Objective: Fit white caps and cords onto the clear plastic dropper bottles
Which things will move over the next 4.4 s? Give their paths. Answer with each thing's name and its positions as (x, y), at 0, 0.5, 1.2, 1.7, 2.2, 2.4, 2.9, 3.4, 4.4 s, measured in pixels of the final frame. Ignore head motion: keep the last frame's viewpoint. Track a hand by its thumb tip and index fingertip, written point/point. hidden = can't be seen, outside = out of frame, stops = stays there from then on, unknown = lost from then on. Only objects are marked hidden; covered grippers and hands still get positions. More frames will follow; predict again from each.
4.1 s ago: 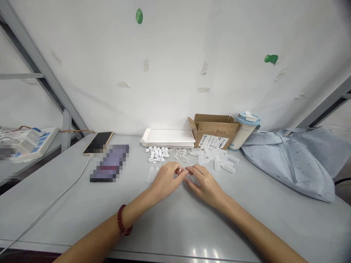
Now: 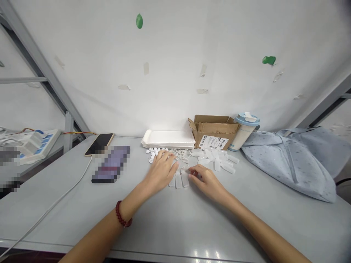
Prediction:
clear plastic dropper bottle: hidden hidden (201, 162) (201, 163) (202, 163) (200, 164) (187, 168) stops
small cord loop: hidden hidden hidden hidden hidden (171, 158) (179, 163) (183, 166) (186, 166)
left hand: (177, 162)/(178, 159) (176, 163)/(179, 157) (181, 167)/(181, 161) (179, 163)/(179, 160) (174, 158)/(177, 153) (172, 158)/(176, 156) (179, 162)/(182, 165) (184, 165)/(186, 168) (187, 168)/(189, 168)
right hand: (191, 175)/(187, 173) (205, 165)/(198, 159) (205, 167)/(197, 164) (201, 166)/(197, 167) (205, 166)/(200, 168) (204, 166)/(200, 167) (192, 176)/(184, 177) (192, 180)/(183, 183) (192, 182)/(184, 184)

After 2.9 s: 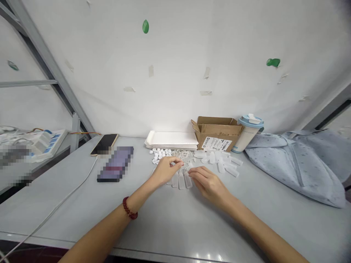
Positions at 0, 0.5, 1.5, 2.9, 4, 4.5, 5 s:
small cord loop: (182, 164) (187, 167) (190, 168) (185, 164) stops
left hand: (182, 163)/(185, 166) (188, 166)/(189, 169) (190, 169)/(193, 169) (186, 164)/(184, 162) (187, 163)/(186, 162) (187, 164)/(187, 163) (188, 164)/(190, 164)

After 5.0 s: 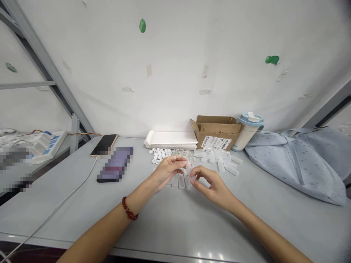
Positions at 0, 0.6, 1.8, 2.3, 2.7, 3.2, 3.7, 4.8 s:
clear plastic dropper bottle: (189, 170) (190, 173) (196, 173) (194, 178) stops
left hand: (188, 163)/(189, 164) (191, 167)/(191, 167) (198, 181)/(202, 168) (196, 187)/(200, 176) (195, 186)/(199, 176) (194, 187)/(197, 177) (196, 188)/(197, 175) (196, 161)/(194, 158)
right hand: (194, 180)/(191, 179) (192, 180)/(193, 177) (199, 167)/(194, 164) (195, 173)/(192, 174) (195, 175)/(192, 178) (196, 175)/(193, 178) (199, 173)/(195, 175) (201, 167)/(199, 162)

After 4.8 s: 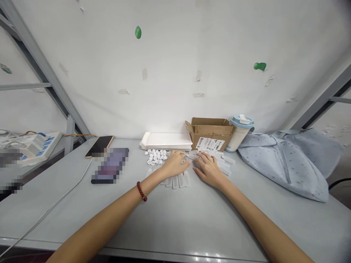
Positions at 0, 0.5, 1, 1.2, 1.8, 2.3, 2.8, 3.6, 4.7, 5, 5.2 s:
clear plastic dropper bottle: hidden hidden (197, 161) (199, 161) (197, 164) (185, 170) (186, 171) (189, 169) (188, 176) (194, 173) (195, 175)
small cord loop: hidden hidden hidden hidden hidden (177, 166) (180, 168) (184, 170) hidden hidden hidden
left hand: (190, 162)/(188, 159) (171, 161)/(173, 153) (172, 165)/(177, 163) (182, 173)/(186, 169) (186, 170)/(186, 164) (176, 166)/(181, 166) (179, 170)/(184, 168) (182, 175)/(186, 166) (187, 182)/(192, 166) (195, 180)/(200, 167) (197, 180)/(199, 170)
right hand: (195, 167)/(194, 163) (194, 167)/(190, 163) (199, 162)/(196, 159) (198, 162)/(196, 160) (195, 164)/(197, 160) (189, 172)/(192, 170) (186, 175)/(186, 168) (188, 173)/(188, 166) (188, 170)/(182, 169) (192, 167)/(191, 166) (193, 168)/(192, 169)

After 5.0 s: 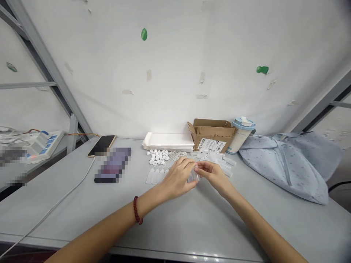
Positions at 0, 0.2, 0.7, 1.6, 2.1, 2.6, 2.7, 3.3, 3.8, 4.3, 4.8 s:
clear plastic dropper bottle: (196, 174) (198, 176) (193, 179) (195, 181) stops
clear plastic dropper bottle: hidden hidden hidden hidden hidden hidden hidden (204, 165) (197, 168) stops
small cord loop: hidden hidden hidden hidden hidden hidden hidden (178, 155) (186, 166) stops
left hand: (197, 181)/(202, 167) (199, 181)/(201, 171) (194, 187)/(196, 177) (196, 178)/(193, 172) (185, 164)/(183, 166) (185, 164)/(183, 165) (185, 163)/(183, 164) (181, 155)/(179, 156) (186, 164)/(186, 162) stops
right hand: (194, 168)/(192, 167) (195, 168)/(194, 169) (193, 174)/(193, 175) (202, 164)/(198, 161) (202, 166)/(199, 164) (202, 167)/(200, 167) (202, 167)/(200, 168) (202, 165)/(199, 163) (196, 169)/(194, 164) stops

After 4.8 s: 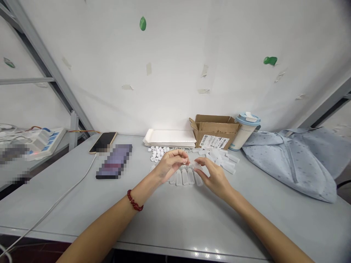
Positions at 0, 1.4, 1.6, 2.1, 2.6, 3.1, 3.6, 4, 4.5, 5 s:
clear plastic dropper bottle: (196, 166) (199, 168) (202, 174) stops
small cord loop: hidden hidden hidden hidden hidden hidden hidden hidden (182, 153) (187, 158)
left hand: (186, 161)/(187, 158) (201, 175)/(202, 160) (204, 181)/(205, 166) (206, 186)/(206, 174) (203, 185)/(202, 174) (207, 187)/(203, 174) (182, 157)/(181, 157) (182, 155)/(181, 151) (182, 154)/(185, 153) (187, 158)/(190, 160)
right hand: (197, 168)/(194, 162) (202, 163)/(196, 161) (201, 167)/(200, 171) (202, 174)/(201, 178) (201, 175)/(200, 177) (201, 174)/(202, 179) (210, 159)/(206, 158) (210, 162)/(206, 160) (209, 161)/(204, 162) (201, 163)/(201, 161)

